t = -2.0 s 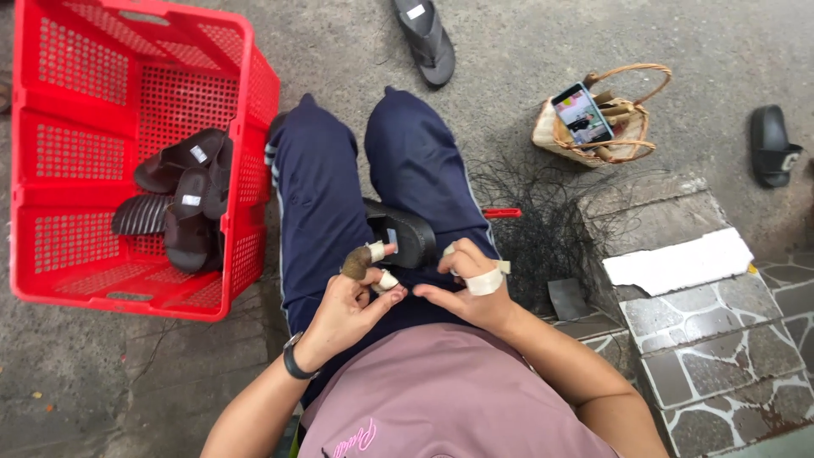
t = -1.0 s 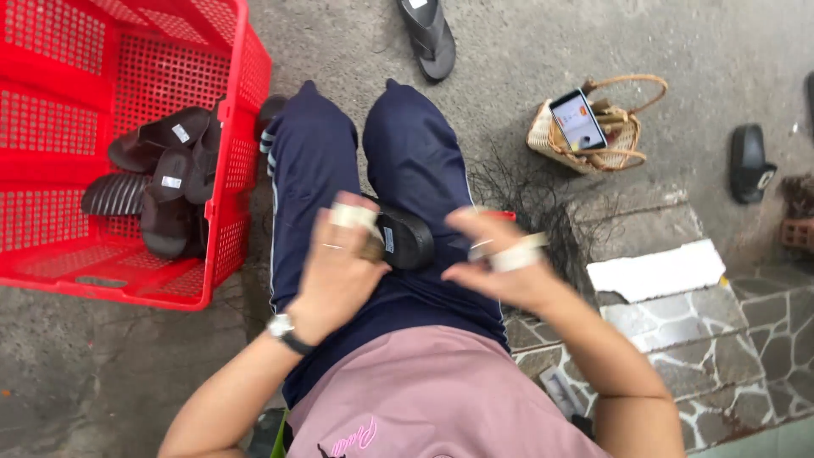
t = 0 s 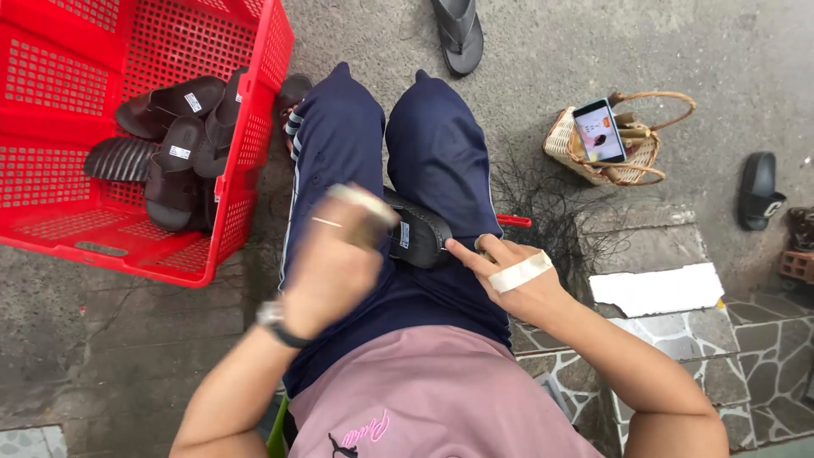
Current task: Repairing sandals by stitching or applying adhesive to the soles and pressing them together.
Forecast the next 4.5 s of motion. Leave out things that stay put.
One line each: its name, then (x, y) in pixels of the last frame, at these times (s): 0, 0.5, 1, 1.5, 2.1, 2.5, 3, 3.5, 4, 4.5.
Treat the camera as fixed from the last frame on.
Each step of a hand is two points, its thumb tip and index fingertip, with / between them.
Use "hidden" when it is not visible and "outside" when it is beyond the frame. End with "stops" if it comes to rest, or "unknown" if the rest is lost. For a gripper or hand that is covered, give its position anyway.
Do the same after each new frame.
black flip-flop sandal: (412, 232) (425, 224) (421, 221) (418, 222) (410, 229) (412, 232) (411, 222) (412, 236) (416, 229) (396, 221)
wooden-handled stitching awl: (483, 249) (453, 249) (473, 253) (461, 269) outside (467, 264) (453, 254) (479, 247) (476, 253) hidden
left hand: (362, 233)/(358, 219) (442, 261)/(423, 235) (431, 265)/(428, 240) (433, 272)/(423, 235) (254, 181)/(234, 185) (411, 255)/(402, 261) (443, 272)/(423, 272) (367, 254)/(371, 223) (434, 268)/(428, 242) (432, 292)/(428, 262)
right hand: (475, 262)/(450, 245) (464, 258)/(450, 244) (468, 269)/(450, 251) (445, 277)/(438, 277) outside (457, 257)/(444, 239) (452, 259)/(437, 235) (469, 258)/(447, 249) (476, 262)/(448, 250) (449, 290)/(442, 281)

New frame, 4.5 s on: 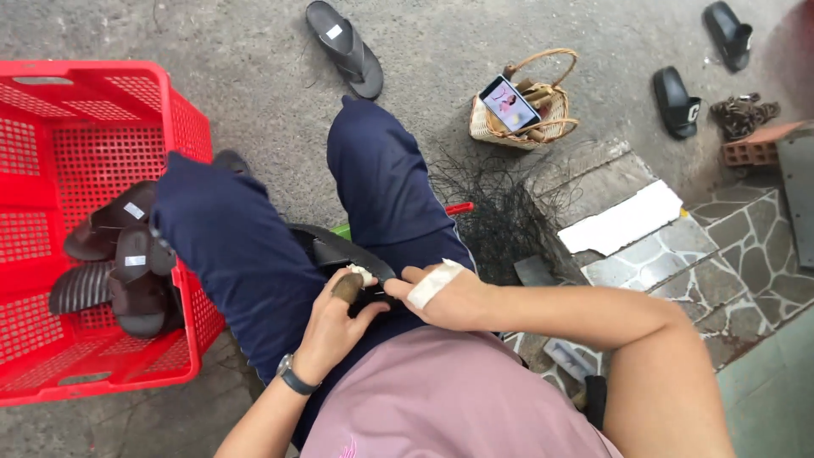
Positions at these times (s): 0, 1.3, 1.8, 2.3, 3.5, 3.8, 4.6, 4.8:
black flip-flop sandal: (338, 252) (360, 263) (363, 265) (361, 268) (365, 268) (364, 261) stops
wooden-handled stitching awl: hidden hidden (423, 304) (679, 190) (424, 275) (425, 276) (398, 289) (400, 288)
left hand: (389, 303)/(376, 277) (408, 301)/(400, 285) (396, 332)/(385, 299) (183, 302)/(160, 312) (197, 315)/(201, 314) (394, 303)/(382, 276) (378, 297)/(374, 283) (383, 298)/(382, 283)
right hand: (401, 295)/(394, 289) (490, 301)/(454, 289) (403, 313)/(392, 315) (749, 145)/(733, 167) (426, 287)/(399, 281) (428, 286)/(402, 282) (404, 296)/(395, 284) (411, 296)/(398, 284)

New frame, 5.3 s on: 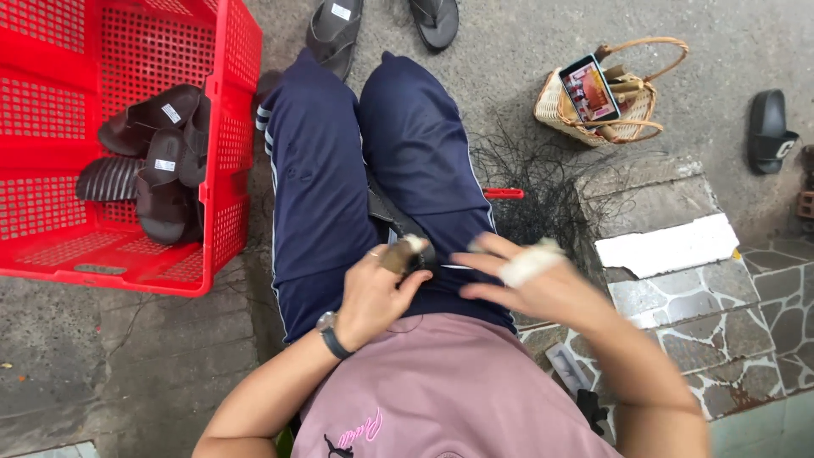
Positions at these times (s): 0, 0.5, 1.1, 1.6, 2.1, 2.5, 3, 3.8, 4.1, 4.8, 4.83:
black flip-flop sandal: (394, 220) (385, 220) (400, 234) (398, 234) (396, 237) (396, 224) (379, 191) (387, 200) (387, 198) (397, 212) (400, 212)
wooden-handled stitching awl: (473, 267) (427, 276) (499, 257) (440, 256) (459, 248) (445, 265) (431, 284) (423, 278) (465, 285) (423, 300) (422, 304)
left hand: (437, 273)/(417, 256) (407, 291)/(401, 264) (396, 276)/(381, 266) (402, 245)/(394, 248) (312, 261)/(291, 234) (426, 273)/(415, 243) (425, 290)/(410, 273) (404, 281)/(398, 264) (429, 295)/(421, 263) (405, 333)/(408, 273) (404, 333)/(406, 274)
right hand: (468, 290)/(457, 268) (420, 284)/(420, 283) (486, 259)/(477, 235) (434, 260)/(413, 250) (454, 261)/(427, 254) (460, 257)/(430, 250) (439, 296)/(431, 284) (429, 290)/(421, 275) (458, 298)/(432, 279) (426, 312)/(424, 318) (428, 318)/(427, 325)

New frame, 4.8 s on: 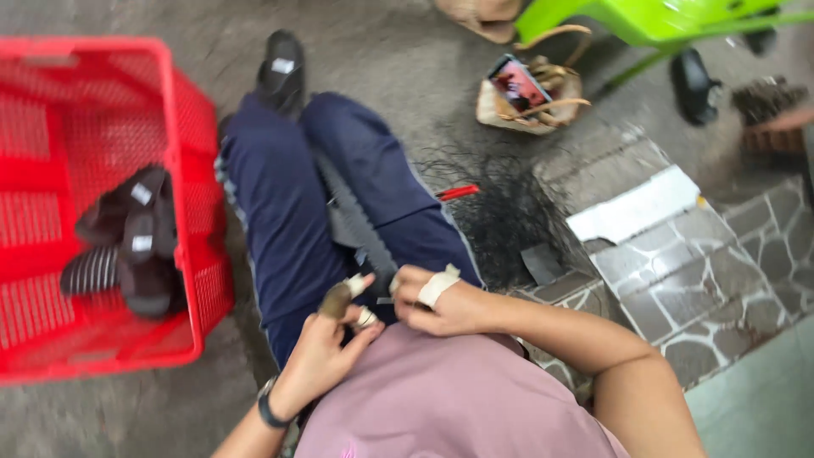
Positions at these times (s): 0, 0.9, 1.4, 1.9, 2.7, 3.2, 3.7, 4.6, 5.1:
black flip-flop sandal: (355, 221) (351, 225) (337, 213) (351, 226) (349, 208) (348, 216) (345, 210) (345, 226) (346, 217)
wooden-handled stitching awl: (392, 299) (436, 275) (404, 274) (418, 267) (402, 273) (400, 278) (471, 270) (636, 252) (413, 284)
left hand: (380, 329)/(370, 274) (353, 299)/(336, 292) (365, 275)/(361, 279) (271, 306)/(269, 316) (404, 286)/(388, 264) (380, 285)/(381, 272) (405, 286)/(398, 269) (198, 294)/(197, 288) (364, 306)/(365, 311)
right hand: (399, 310)/(401, 317) (419, 284)/(407, 253) (392, 282)/(374, 277) (423, 280)/(396, 274) (410, 280)/(412, 276) (408, 287)/(402, 275) (462, 282)/(427, 272) (686, 235)/(690, 227) (403, 272)/(382, 270)

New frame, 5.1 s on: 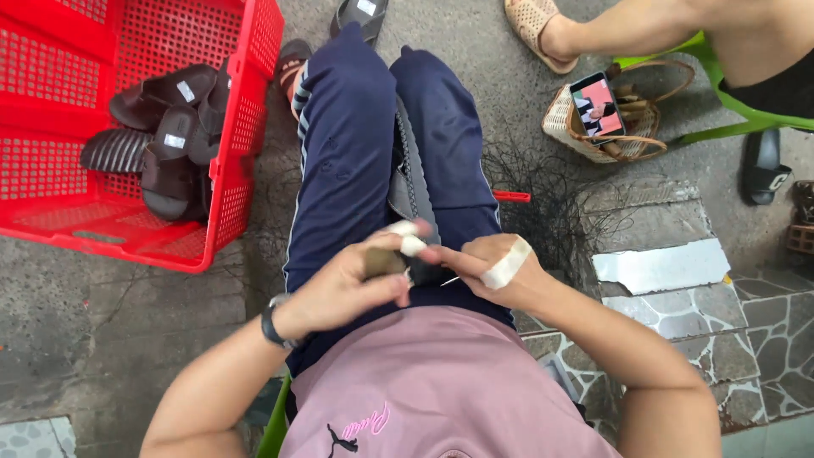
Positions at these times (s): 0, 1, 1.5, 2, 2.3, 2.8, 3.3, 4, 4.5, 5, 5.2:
black flip-flop sandal: (411, 188) (411, 188) (414, 185) (409, 188) (409, 179) (407, 180) (411, 189) (407, 189) (379, 241) (363, 245) (360, 245)
wooden-handled stitching awl: (458, 277) (465, 255) (435, 260) (434, 263) (443, 267) (461, 275) (586, 278) (451, 262) (573, 210) hidden hidden
left hand: (417, 287)/(412, 291) (422, 279)/(415, 249) (436, 279)/(424, 250) (414, 270)/(416, 253) (447, 282)/(437, 240) (448, 283)/(440, 236) (355, 251)/(348, 246) (424, 274)/(404, 215) (358, 314)/(341, 250) (333, 317)/(322, 251) (331, 316)/(318, 251)
right hand: (451, 262)/(432, 253) (463, 265)/(442, 260) (456, 268)/(436, 256) (444, 272)/(438, 259) (478, 273)/(451, 262) (461, 270)/(444, 256) (572, 297)/(593, 270) (439, 271)/(427, 247) (566, 229)/(570, 201) (498, 182)/(501, 194) (496, 176)/(498, 184)

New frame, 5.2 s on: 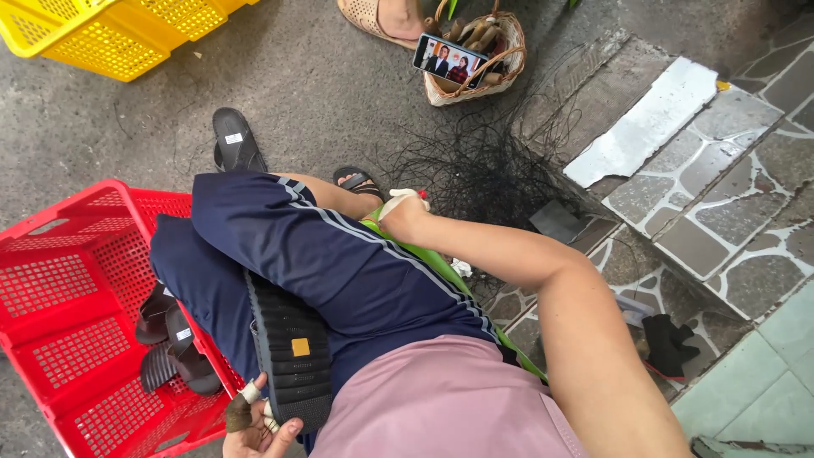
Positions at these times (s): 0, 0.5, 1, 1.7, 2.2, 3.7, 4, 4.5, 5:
black flip-flop sandal: (290, 349) (292, 344) (282, 338) (256, 357) (265, 345) (274, 344) (264, 353) (256, 349) (255, 344)
wooden-handled stitching awl: hidden hidden (332, 253) (297, 389) (305, 382) (309, 391) (299, 402) (311, 384) (348, 357)
left hand: (299, 423)/(260, 378) (308, 414)/(266, 370) (305, 398)/(272, 372) (293, 431)/(249, 388) (313, 418)/(281, 371) (264, 435)/(262, 422) (282, 430)/(276, 413) (290, 427)/(270, 404) (311, 412)/(281, 375)
right hand: (405, 186)/(409, 191) (405, 193)/(402, 186) (349, 268)/(331, 251) (303, 403)/(278, 406) (314, 399)/(290, 400) (316, 399)/(290, 388) (308, 406)/(279, 400) (323, 392)/(293, 392) (353, 363)/(319, 361)

